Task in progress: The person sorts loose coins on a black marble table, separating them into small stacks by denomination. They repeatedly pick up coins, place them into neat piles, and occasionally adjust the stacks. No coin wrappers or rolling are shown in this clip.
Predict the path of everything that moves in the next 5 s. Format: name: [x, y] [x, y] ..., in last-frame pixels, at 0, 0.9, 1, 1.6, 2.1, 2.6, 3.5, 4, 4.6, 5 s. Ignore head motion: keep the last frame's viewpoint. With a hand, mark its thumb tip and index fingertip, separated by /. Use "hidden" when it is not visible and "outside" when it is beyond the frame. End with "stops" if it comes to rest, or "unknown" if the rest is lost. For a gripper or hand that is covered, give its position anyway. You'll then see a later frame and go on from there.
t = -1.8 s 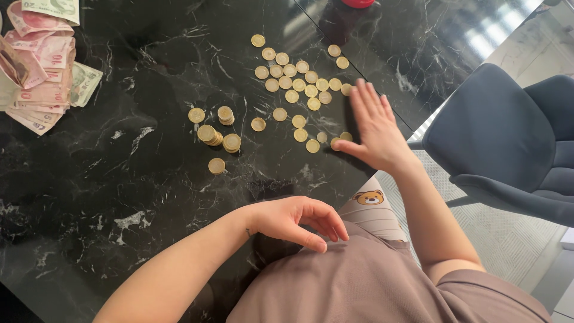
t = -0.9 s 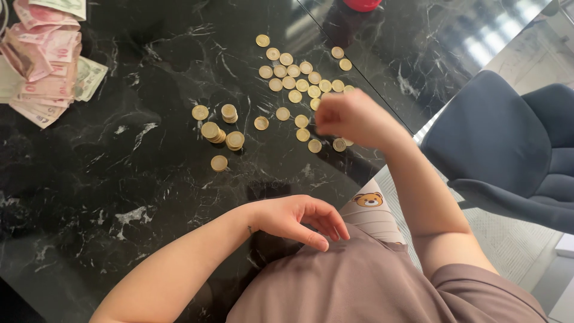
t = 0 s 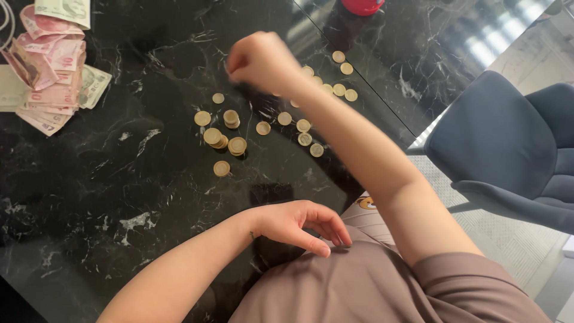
gold-rimmed coin: hidden hidden hidden [346, 153] [346, 153] [337, 157] [323, 163] [316, 154] [313, 153] [311, 152]
left hand: [328, 254]/[346, 244] [328, 258]/[347, 244] [329, 257]/[348, 244] [331, 256]/[350, 242] [331, 257]/[349, 244] [338, 235]/[348, 224] [313, 162]/[316, 151] [306, 156]/[309, 144] [302, 154]/[304, 141] [301, 151]/[304, 141]
right hand: [236, 77]/[232, 73] [297, 140]/[278, 103] [306, 137]/[288, 103] [318, 125]/[314, 81] [347, 137]/[350, 132] [336, 155]/[335, 149] [344, 154]/[342, 152] [345, 164]/[352, 154] [333, 187]/[338, 168] [329, 184]/[332, 172]

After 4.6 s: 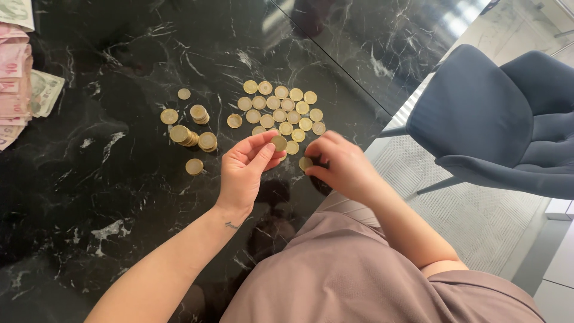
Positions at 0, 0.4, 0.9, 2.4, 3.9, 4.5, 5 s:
gold-rimmed coin: [279, 144] [277, 143] [273, 143] [279, 150] [283, 148] [274, 154] [235, 156]
left hand: [273, 145]/[276, 132] [272, 143]/[275, 132] [269, 143]/[272, 132] [281, 152]/[279, 139] [286, 154]/[280, 147] [284, 159]/[274, 159] [288, 177]/[272, 173]
right hand: [310, 175]/[313, 157] [307, 173]/[309, 161] [298, 177]/[299, 159] [274, 112]/[278, 97] [287, 160]/[293, 145] [274, 165]/[283, 157] [252, 156]/[249, 148]

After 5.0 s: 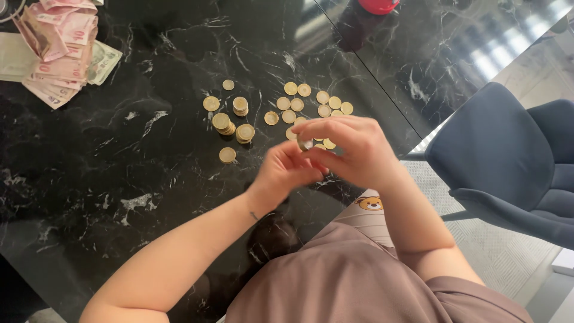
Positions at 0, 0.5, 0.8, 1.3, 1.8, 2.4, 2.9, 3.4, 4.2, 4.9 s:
gold-rimmed coin: [346, 109] [346, 109] [346, 109] [346, 109] [346, 109] [348, 105] [349, 99] [336, 101] [313, 98] hidden
left hand: [325, 177]/[308, 170] [338, 255]/[305, 227] [338, 257]/[304, 229] [339, 256]/[305, 227] [345, 249]/[308, 224] [347, 245]/[313, 223] [349, 246]/[314, 224] [347, 247]/[315, 223] [297, 183]/[305, 212] [322, 191]/[321, 170]
right hand: [300, 150]/[301, 142] [225, 156]/[229, 165] [231, 161]/[228, 167] [226, 160]/[223, 166] [355, 111]/[363, 95] [356, 114]/[356, 94] [351, 105]/[353, 95] [346, 108]/[352, 106] [316, 107]/[319, 95] [316, 193]/[318, 184]

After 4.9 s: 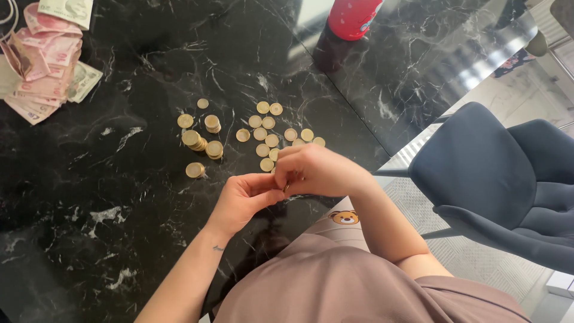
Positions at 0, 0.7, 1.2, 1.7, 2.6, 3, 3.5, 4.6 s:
gold-rimmed coin: [263, 107] [263, 107] [263, 107] [263, 107] [269, 106] [278, 109] [261, 170] hidden
left hand: [290, 196]/[289, 177] [258, 183]/[262, 166] [256, 181]/[261, 164] [255, 178]/[260, 161] [256, 175]/[261, 160] [255, 175]/[259, 158] [257, 176]/[259, 159] [192, 183]/[199, 169]
right hand: [282, 198]/[284, 189] [271, 120]/[274, 103] [282, 121]/[285, 106] [283, 116]/[290, 105] [271, 115]/[267, 98] [276, 118]/[275, 105] [260, 172]/[262, 166] [291, 149]/[296, 148]

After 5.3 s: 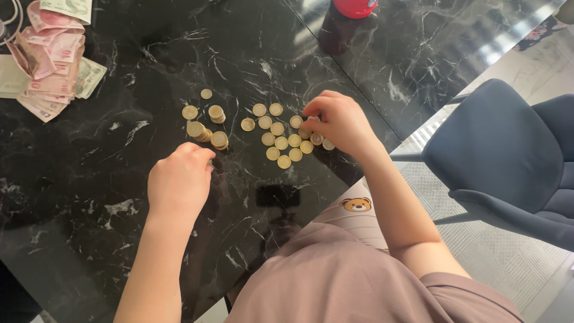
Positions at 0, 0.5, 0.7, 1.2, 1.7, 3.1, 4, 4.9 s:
gold-rimmed coin: [328, 144] [328, 144] [328, 144] [328, 144] [328, 144] [328, 144] [336, 145] [327, 131]
left hand: [205, 172]/[209, 161] [208, 176]/[209, 156] [202, 183]/[196, 150] [177, 183]/[169, 156] [215, 179]/[214, 154] [196, 171]/[202, 158] [264, 200]/[263, 181] [307, 194]/[297, 186]
right hand: [304, 126]/[308, 115] [295, 130]/[300, 115] [297, 127]/[298, 113] [277, 112]/[278, 108] [278, 125]/[275, 115] [284, 167]/[287, 149] [334, 151]/[341, 144] [327, 136]/[331, 121]

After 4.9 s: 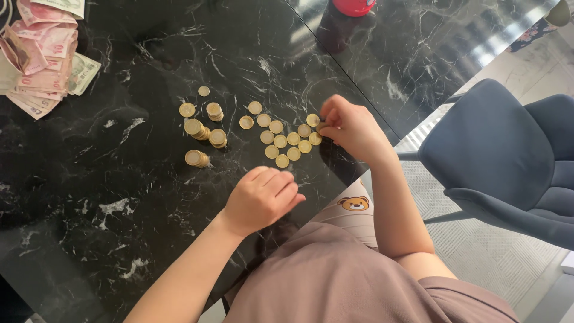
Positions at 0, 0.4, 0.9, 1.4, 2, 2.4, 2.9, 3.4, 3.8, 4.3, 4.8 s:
gold-rimmed coin: [322, 128] [316, 120] [317, 129] [318, 139] hidden hidden hidden hidden hidden hidden hidden
left hand: [302, 193]/[292, 185] [301, 204]/[284, 203] [299, 198]/[282, 199] [299, 198]/[280, 201] [296, 178]/[303, 162] [281, 169]/[291, 164] [210, 161]/[217, 145] [192, 168]/[198, 154] [201, 168]/[201, 153] [200, 169]/[204, 158] [199, 168]/[205, 161]
right hand: [322, 133]/[326, 118] [317, 130]/[321, 114] [318, 145]/[318, 128] [316, 150]/[322, 135] [290, 166]/[292, 155] [288, 175]/[291, 151] [302, 150]/[312, 137] [307, 141]/[315, 129] [309, 139]/[316, 130] [318, 136]/[319, 132] [317, 136]/[316, 132]

